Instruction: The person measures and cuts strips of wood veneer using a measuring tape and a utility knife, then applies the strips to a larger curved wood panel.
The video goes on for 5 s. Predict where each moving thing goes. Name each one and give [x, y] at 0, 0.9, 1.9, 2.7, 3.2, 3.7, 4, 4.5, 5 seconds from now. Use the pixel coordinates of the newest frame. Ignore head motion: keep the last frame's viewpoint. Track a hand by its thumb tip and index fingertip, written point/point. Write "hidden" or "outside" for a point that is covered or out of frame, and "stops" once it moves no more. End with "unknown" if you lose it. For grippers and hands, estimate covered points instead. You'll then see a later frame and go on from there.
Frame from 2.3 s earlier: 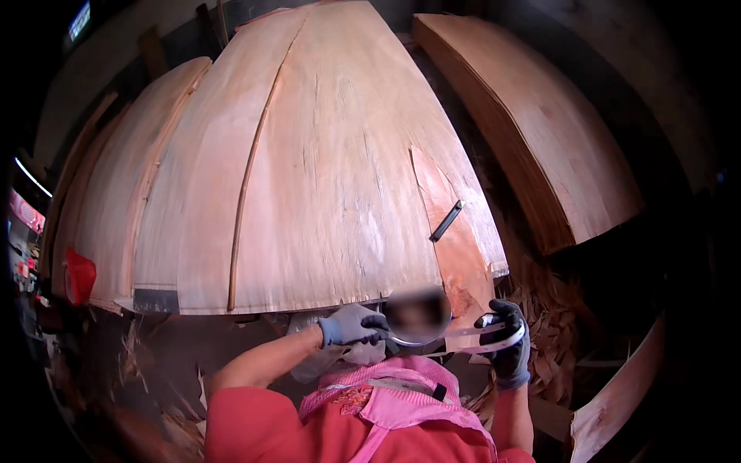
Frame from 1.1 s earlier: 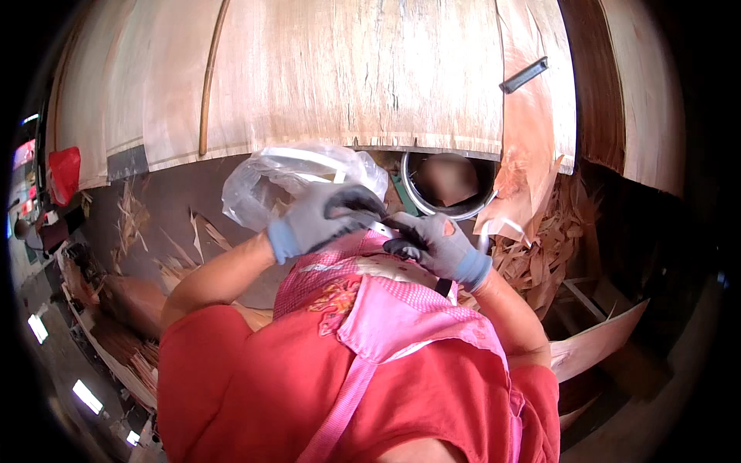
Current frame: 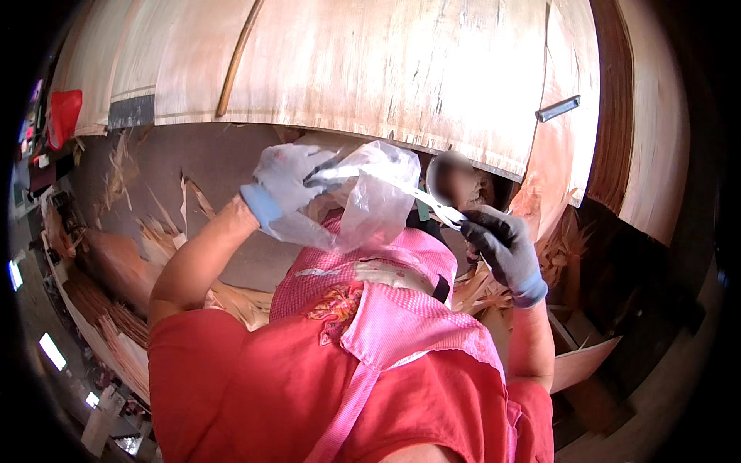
white perforated tape strip: [423, 197] [407, 220] [424, 204] [433, 203] [501, 251] [504, 307] [528, 333] [468, 293] [468, 262]
clear plastic bag with tape rolls: [359, 197] [348, 168] [340, 172] [344, 175] [349, 175] [363, 170] stops
left hand: [324, 183]/[332, 160] [357, 187]/[360, 155] [341, 231]/[342, 207] [371, 191]/[371, 173] [353, 169]/[358, 144] [434, 326]/[480, 294] [497, 306]/[481, 307] [454, 289]/[456, 278] [452, 255]/[457, 242]
right hand: [468, 227]/[458, 223] [426, 239]/[417, 233] [433, 206]/[424, 179] [454, 154]/[431, 161] [569, 303]/[544, 288] [523, 343]/[516, 327] [542, 353]/[539, 343] [473, 307]/[479, 288] [520, 292]/[511, 285]

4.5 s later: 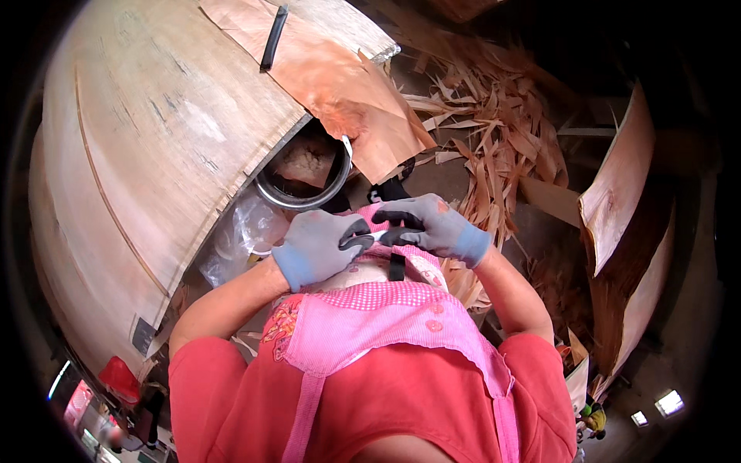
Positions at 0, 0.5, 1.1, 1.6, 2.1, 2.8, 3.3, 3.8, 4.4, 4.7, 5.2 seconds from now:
white perforated tape strip: [379, 236] [357, 213] [420, 181] [382, 126] [361, 154] [352, 218] [354, 132] [355, 143] [190, 247] [162, 258] [241, 204]
left hand: [363, 246]/[360, 235] [331, 227]/[334, 209] [405, 194]/[406, 188] [301, 174]/[300, 176] [291, 178]/[287, 181] [335, 226]/[339, 236] [293, 182]/[296, 185] [284, 186]/[282, 189] [116, 317]/[117, 322] [224, 257]/[223, 243] [186, 128]/[155, 89]
right hand: [389, 244]/[381, 222] [446, 173]/[436, 175] [416, 232]/[438, 157] [477, 161]/[515, 134] [306, 209]/[295, 169] [386, 168]/[346, 165] [487, 110]/[488, 70] [309, 217]/[294, 178] [316, 210]/[299, 174] [263, 238]/[220, 168] [245, 144]/[241, 152]

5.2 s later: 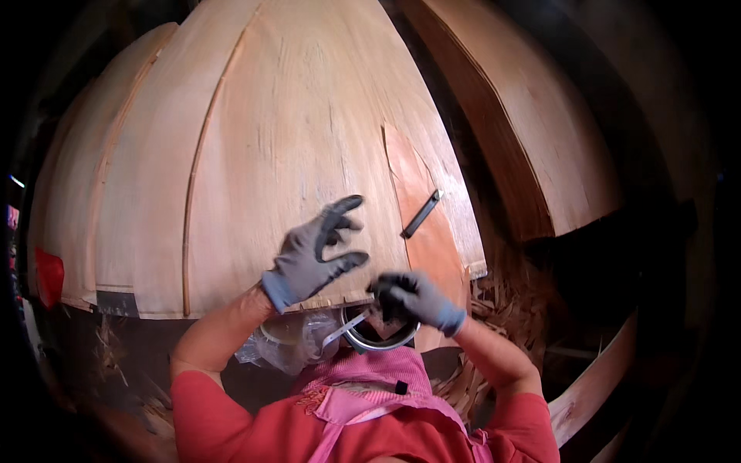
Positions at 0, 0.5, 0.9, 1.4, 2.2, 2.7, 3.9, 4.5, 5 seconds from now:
white perforated tape strip: [347, 326] [384, 250] [342, 220] [345, 219] [333, 238] [383, 233] [373, 240] [413, 275] [388, 241]
left hand: [364, 257]/[356, 198] [394, 208]/[398, 210] [337, 142]/[342, 154] [381, 136]/[381, 141] [381, 165]/[378, 172] [451, 246]/[446, 256] [453, 266]/[450, 272] [363, 287]/[356, 294] [377, 247]/[379, 251]
right hand: [381, 291]/[369, 290] [407, 187]/[400, 187] [401, 146]/[404, 131] [393, 148]/[398, 124] [427, 129]/[426, 109] [490, 273]/[504, 251] [450, 228]/[464, 205] [442, 228]/[451, 199] [419, 224]/[434, 195]

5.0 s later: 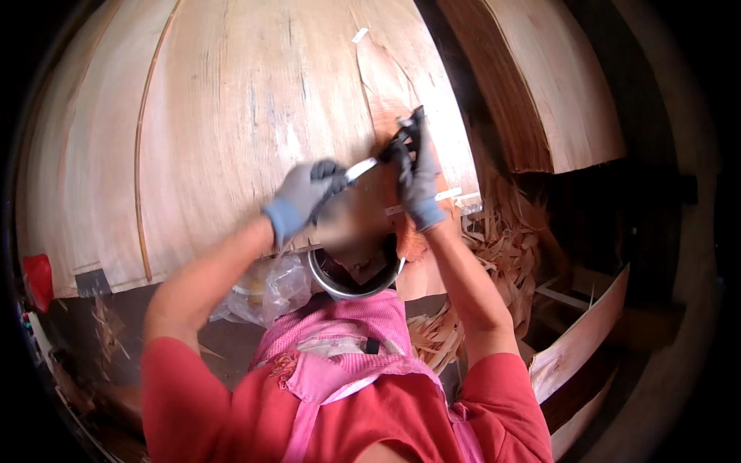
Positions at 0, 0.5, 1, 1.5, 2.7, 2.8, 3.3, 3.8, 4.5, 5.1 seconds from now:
white perforated tape strip: [361, 168] [304, 238] [361, 159] [358, 160] [350, 146] [356, 140] [373, 97] [264, 254] [265, 362] [272, 357]
black utility knife: [397, 139] [397, 139] [397, 139] [397, 139] [397, 139] [397, 139] [397, 139] [397, 139] [398, 138] [472, 152]
left hand: [347, 176]/[351, 181] [364, 161]/[362, 165] [407, 93]/[406, 104] [396, 99]/[396, 110] [381, 94]/[385, 136] [375, 98]/[385, 131] [353, 92]/[348, 94] [247, 263]/[248, 264] [267, 375]/[263, 349] [275, 370]/[275, 345]
right hand: [400, 147]/[419, 113] [336, 86]/[342, 53] [435, 30]/[448, 19] [408, 38]/[416, 25] [377, 60]/[388, 42] [378, 59]/[389, 42] [380, 61]/[390, 45] [415, 46]/[438, 26] [407, 115]/[434, 100] [477, 148]/[470, 132]

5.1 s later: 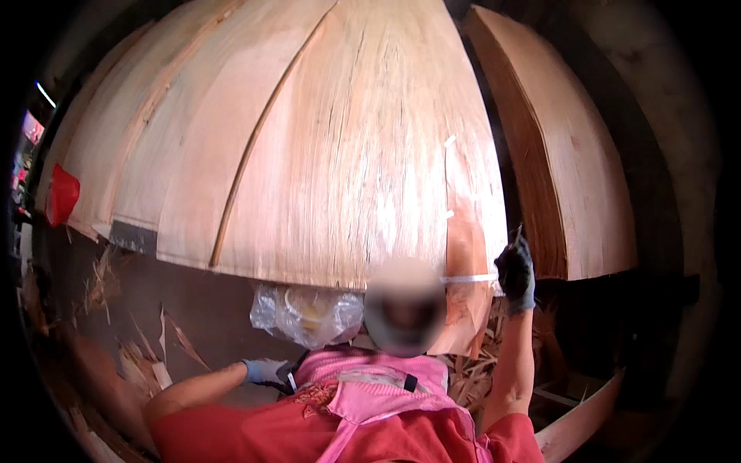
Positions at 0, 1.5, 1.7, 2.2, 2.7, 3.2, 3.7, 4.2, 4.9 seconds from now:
black utility knife: [514, 245] [468, 286] [480, 287] [523, 294] [484, 315] [498, 326] [480, 305] [479, 297] [465, 302]
small reddish veneer offcut: hidden [458, 323] [458, 323] [458, 323] [452, 325] [478, 363] hidden hidden hidden
left hand: [291, 393]/[295, 373] [448, 303]/[469, 260] [447, 304]/[468, 264] [445, 305]/[466, 264] [440, 305]/[459, 266] [431, 296]/[448, 259] [411, 287]/[425, 254] [436, 292]/[448, 262] [445, 272]/[446, 265]
right hand: [515, 245]/[512, 233] [478, 295]/[463, 286] [495, 294]/[476, 286] [533, 306]/[520, 293] [473, 324]/[475, 316] [490, 332]/[499, 319] [476, 317]/[484, 307] [476, 311]/[482, 302] [458, 305]/[473, 291]

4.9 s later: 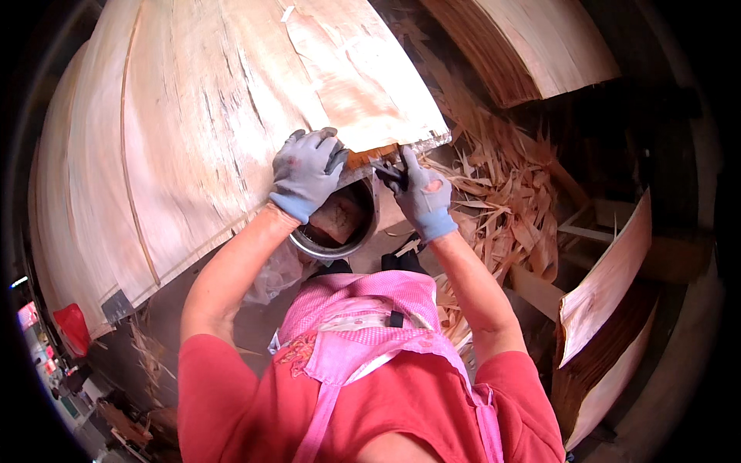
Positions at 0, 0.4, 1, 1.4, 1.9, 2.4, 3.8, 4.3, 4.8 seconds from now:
black utility knife: [390, 175] [403, 156] [474, 226] [441, 159] [452, 157] [435, 150] [406, 204] [421, 250] [546, 330]
left hand: [342, 153]/[337, 145] [343, 153]/[337, 141] [299, 231]/[299, 204] [312, 191]/[312, 150] [399, 126]/[412, 106] [411, 129]/[414, 104] [150, 222]/[141, 219] [220, 160]/[204, 134] [362, 128]/[368, 94]
right hand: [393, 179]/[401, 154] [398, 159]/[402, 149] [470, 231]/[473, 221] [438, 164]/[440, 150] [448, 164]/[454, 151] [430, 158]/[430, 132] [409, 207]/[400, 190] [420, 258]/[424, 236] [539, 334]/[560, 328]

